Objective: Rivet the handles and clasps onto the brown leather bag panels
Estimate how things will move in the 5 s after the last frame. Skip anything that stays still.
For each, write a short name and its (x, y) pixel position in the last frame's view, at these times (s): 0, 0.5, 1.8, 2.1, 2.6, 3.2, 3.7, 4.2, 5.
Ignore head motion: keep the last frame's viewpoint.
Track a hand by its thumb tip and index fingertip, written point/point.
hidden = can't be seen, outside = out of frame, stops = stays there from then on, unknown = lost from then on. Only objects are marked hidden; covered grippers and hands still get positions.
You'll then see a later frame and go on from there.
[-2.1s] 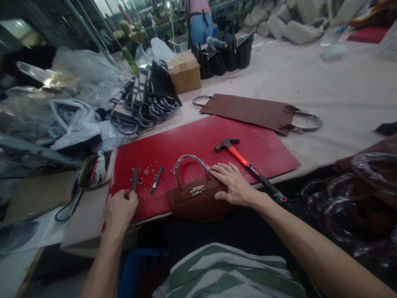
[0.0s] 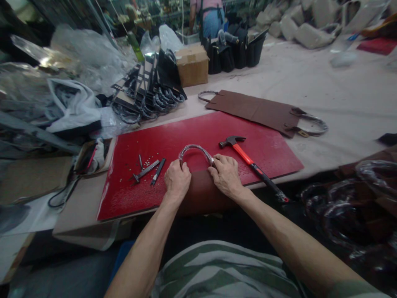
left hand: (184, 165)/(183, 165) (200, 199)/(198, 175) (196, 198)/(195, 179) (196, 198)/(197, 179) (194, 190)/(194, 176) (196, 153)/(194, 155) (198, 155)/(198, 156) (151, 173)/(154, 171) (144, 175)/(141, 176)
right hand: (210, 168)/(210, 161) (202, 202)/(202, 175) (201, 199)/(202, 178) (200, 197)/(201, 178) (201, 201)/(201, 179) (201, 200)/(200, 178) (201, 199)/(200, 179) stops

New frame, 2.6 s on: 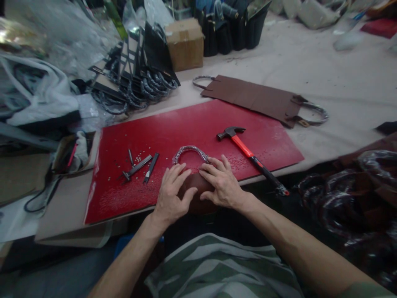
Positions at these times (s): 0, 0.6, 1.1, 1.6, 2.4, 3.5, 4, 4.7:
dark narrow chisel punch: (151, 167) (151, 167) (151, 167) (151, 167) (151, 167) (151, 167) (154, 160) (180, 188)
left hand: (192, 185)/(191, 170) (193, 145)/(190, 147) (195, 147)/(194, 147) (143, 169)/(146, 166) (135, 170)/(132, 171) (143, 167)/(137, 169) (151, 165)/(148, 168) (185, 191)/(182, 183)

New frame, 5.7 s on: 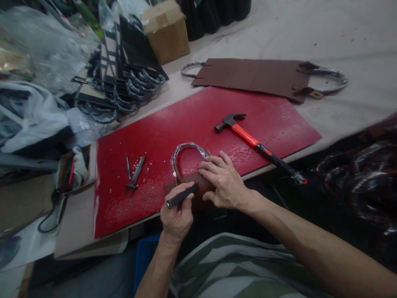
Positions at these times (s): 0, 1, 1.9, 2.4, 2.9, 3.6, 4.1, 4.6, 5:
claw hammer with orange and black handle: (251, 141) (251, 141) (258, 150) (276, 158) (254, 151) (249, 149) stops
dark narrow chisel punch: (182, 196) (192, 184) (194, 180) (192, 180) (193, 182) (190, 192) (186, 196) (188, 194) (190, 186)
left hand: (189, 195)/(186, 189) (195, 186)/(197, 181) (194, 186)/(197, 181) (194, 185)/(196, 180) (195, 186)/(197, 181) (194, 191)/(196, 185) (193, 193)/(193, 187) (194, 190)/(195, 184) (196, 186)/(198, 181)
right hand: (204, 192)/(198, 174) (206, 191)/(198, 172) (256, 148)/(260, 158) (304, 213)/(315, 218) (257, 157)/(269, 171) (209, 196)/(201, 170) (209, 192)/(201, 172) stops

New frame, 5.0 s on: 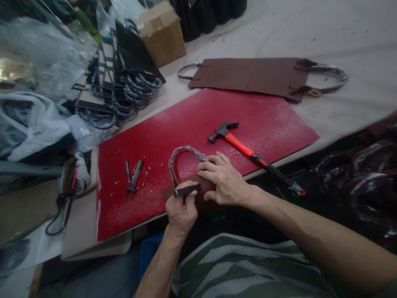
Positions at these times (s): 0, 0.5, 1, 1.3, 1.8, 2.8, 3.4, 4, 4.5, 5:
claw hammer with orange and black handle: (246, 151) (246, 151) (246, 151) (248, 154) (276, 116) hidden hidden (242, 142) stops
dark narrow chisel punch: (186, 190) (187, 184) (191, 182) (192, 180) (195, 179) (199, 174) (155, 177) (116, 179) (145, 164) (147, 168)
left hand: (192, 190)/(194, 185) (192, 186)/(194, 182) (195, 187)/(197, 183) (195, 187)/(197, 182) (195, 187)/(198, 182) (201, 184)/(200, 176) unknown
right hand: (205, 195)/(197, 175) (205, 198)/(198, 176) (231, 163)/(228, 151) (256, 161)/(255, 158) (264, 157)/(271, 171) unknown

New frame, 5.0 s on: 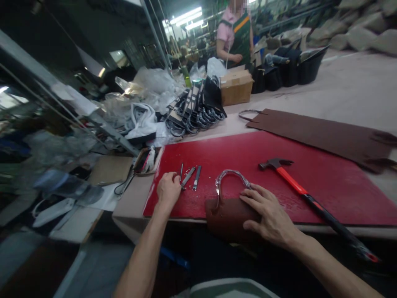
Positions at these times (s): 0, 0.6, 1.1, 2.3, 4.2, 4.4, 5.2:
thin round metal punch: (181, 171) (182, 169) (213, 190) (238, 205) hidden hidden (204, 172)
left hand: (177, 176)/(177, 175) (185, 172)/(180, 173) (215, 186)/(211, 180) (237, 206)/(240, 207) unknown
right hand: (244, 221)/(240, 198) (242, 223)/(239, 198) (242, 226)/(238, 199) (274, 201)/(274, 189) unknown

